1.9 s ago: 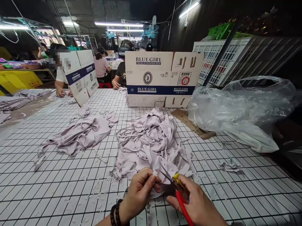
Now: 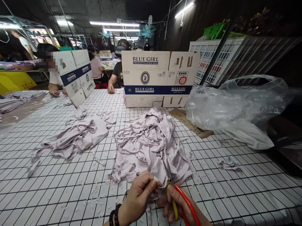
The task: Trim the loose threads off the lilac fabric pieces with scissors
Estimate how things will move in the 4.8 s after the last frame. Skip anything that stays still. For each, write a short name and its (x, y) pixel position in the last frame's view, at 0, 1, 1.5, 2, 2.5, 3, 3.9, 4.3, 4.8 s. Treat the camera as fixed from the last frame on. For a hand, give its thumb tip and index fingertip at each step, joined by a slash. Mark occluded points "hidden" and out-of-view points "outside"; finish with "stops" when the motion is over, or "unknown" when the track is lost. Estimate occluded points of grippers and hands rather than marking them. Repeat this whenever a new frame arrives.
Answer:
red and yellow scissors: (173, 190) (157, 140) (148, 112) (145, 142) (143, 164) (152, 171) (146, 182) (147, 184) (147, 175)
lilac fabric piece: (158, 176) (154, 165) (123, 141) (142, 164) (133, 181) (139, 185) (133, 191) (132, 193) (136, 186)
left hand: (157, 182)/(161, 191) (139, 153)/(129, 152) (97, 158)/(107, 171) (117, 175)/(124, 177) (125, 175)/(132, 180) (130, 174)/(136, 182) (131, 178)/(135, 187) (131, 177)/(135, 186) (132, 178)/(136, 178)

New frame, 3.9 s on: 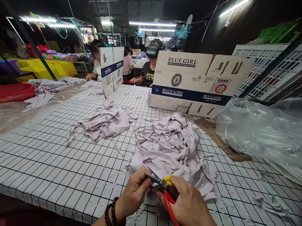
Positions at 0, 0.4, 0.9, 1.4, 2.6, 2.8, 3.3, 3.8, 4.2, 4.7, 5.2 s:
red and yellow scissors: (165, 188) (166, 190) (165, 180) (191, 165) (179, 198) (183, 205) (187, 199) (169, 170) (172, 174) (203, 198) (190, 210)
lilac fabric piece: (153, 191) (153, 194) (155, 188) (121, 123) hidden hidden hidden hidden hidden hidden hidden
lilac fabric piece: hidden hidden hidden hidden (161, 185) (164, 179) (169, 175) (164, 182) (170, 187) (180, 177) (180, 179)
left hand: (153, 178)/(154, 188) (154, 178)/(156, 187) (153, 178)/(154, 179) (106, 107)/(106, 109) (132, 207)/(138, 197) (155, 189)/(155, 189) (175, 192)/(168, 199) (174, 201)/(169, 213) (168, 190)/(169, 198) (174, 187)/(176, 196) (174, 191)/(174, 202)
right hand: (160, 191)/(170, 196) (161, 192)/(174, 200) (164, 184)/(168, 183) (185, 162)/(185, 162) (175, 195)/(174, 188) (173, 195)/(179, 201) (178, 190)/(178, 184) (167, 178)/(168, 175) (163, 184)/(167, 179) (186, 191)/(194, 195) (185, 212)/(190, 210)

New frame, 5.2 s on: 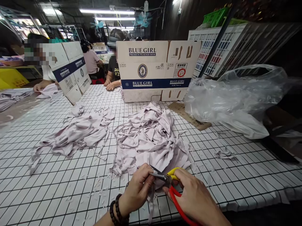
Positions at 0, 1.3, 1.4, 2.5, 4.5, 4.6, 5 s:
red and yellow scissors: (171, 183) (171, 186) (171, 186) (169, 188) (176, 131) (174, 126) (145, 133)
lilac fabric piece: (158, 162) (158, 162) (158, 162) (152, 182) (125, 169) (124, 171) (125, 174)
left hand: (154, 174)/(156, 183) (155, 174)/(158, 184) (155, 174)/(158, 184) (159, 172)/(155, 173) unknown
right hand: (168, 187)/(170, 183) (168, 185)/(175, 192) (167, 185)/(175, 192) (156, 194)/(165, 196) (161, 140)/(166, 135) (155, 138)/(161, 133) (138, 148)/(141, 141)

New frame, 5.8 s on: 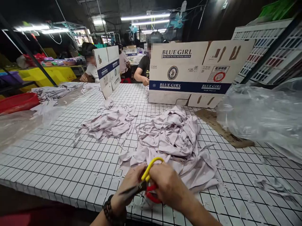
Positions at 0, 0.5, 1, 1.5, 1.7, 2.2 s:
red and yellow scissors: (145, 184) (168, 189) (156, 161) (158, 161) (165, 171) (161, 176)
lilac fabric piece: (139, 161) (146, 168) (143, 166) (145, 165) (149, 168) (148, 171)
left hand: (149, 168)/(152, 178) (151, 173)/(153, 170) (145, 166)/(151, 171) (142, 161)/(147, 168) (144, 161)/(149, 169) (145, 163)/(147, 174)
right hand: (154, 176)/(151, 182) (159, 183)/(162, 184) (146, 160)/(150, 159) (146, 165)/(152, 163) (155, 175)/(164, 171) (154, 183)/(165, 178)

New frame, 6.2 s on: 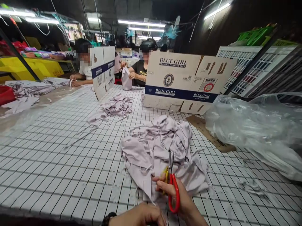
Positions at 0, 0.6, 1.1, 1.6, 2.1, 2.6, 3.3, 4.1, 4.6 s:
red and yellow scissors: (171, 179) (166, 225) outside (153, 194) (164, 190) (159, 197) (159, 199) (157, 199) (155, 198)
lilac fabric piece: (141, 164) (141, 178) (142, 180) (138, 172) (138, 167) (139, 169) stops
left hand: outside outside (156, 210)/(158, 220) (141, 196)/(148, 203) (142, 186)/(146, 194) (145, 190)/(147, 201) (144, 190)/(146, 202) (140, 190)/(144, 203) (138, 189)/(140, 203)
right hand: (158, 181)/(159, 182) outside/(158, 225) outside (143, 193)/(144, 189) (155, 198)/(161, 193) (154, 206)/(161, 201) (152, 204)/(163, 205) (151, 203)/(162, 204) (148, 210)/(159, 205)

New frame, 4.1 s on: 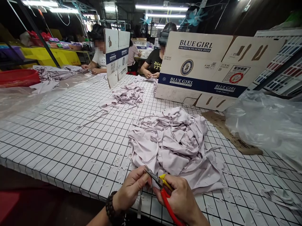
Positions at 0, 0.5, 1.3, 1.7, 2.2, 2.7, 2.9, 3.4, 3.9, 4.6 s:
red and yellow scissors: (163, 188) (161, 186) (159, 185) (159, 186) (159, 186) (158, 186) (158, 186) (158, 187) (174, 165) (187, 139)
lilac fabric piece: (145, 154) (144, 154) (143, 154) (143, 154) (143, 154) (143, 154) (144, 154) (144, 155) (141, 156) (128, 151)
left hand: (147, 174)/(150, 187) (145, 173)/(146, 187) (145, 175)/(146, 188) (144, 175)/(146, 187) (144, 175)/(145, 188) (143, 175)/(144, 188) (143, 175)/(143, 189) (142, 176)/(143, 190) (114, 162)/(116, 174) (99, 158)/(97, 168)
right hand: (156, 190)/(169, 193) (153, 195)/(166, 193) (152, 191)/(164, 191) (152, 191)/(164, 192) (153, 190)/(165, 194) (153, 189)/(166, 193) (153, 191)/(164, 193) (153, 190)/(166, 194) (165, 165)/(171, 167) (168, 142)/(174, 143)

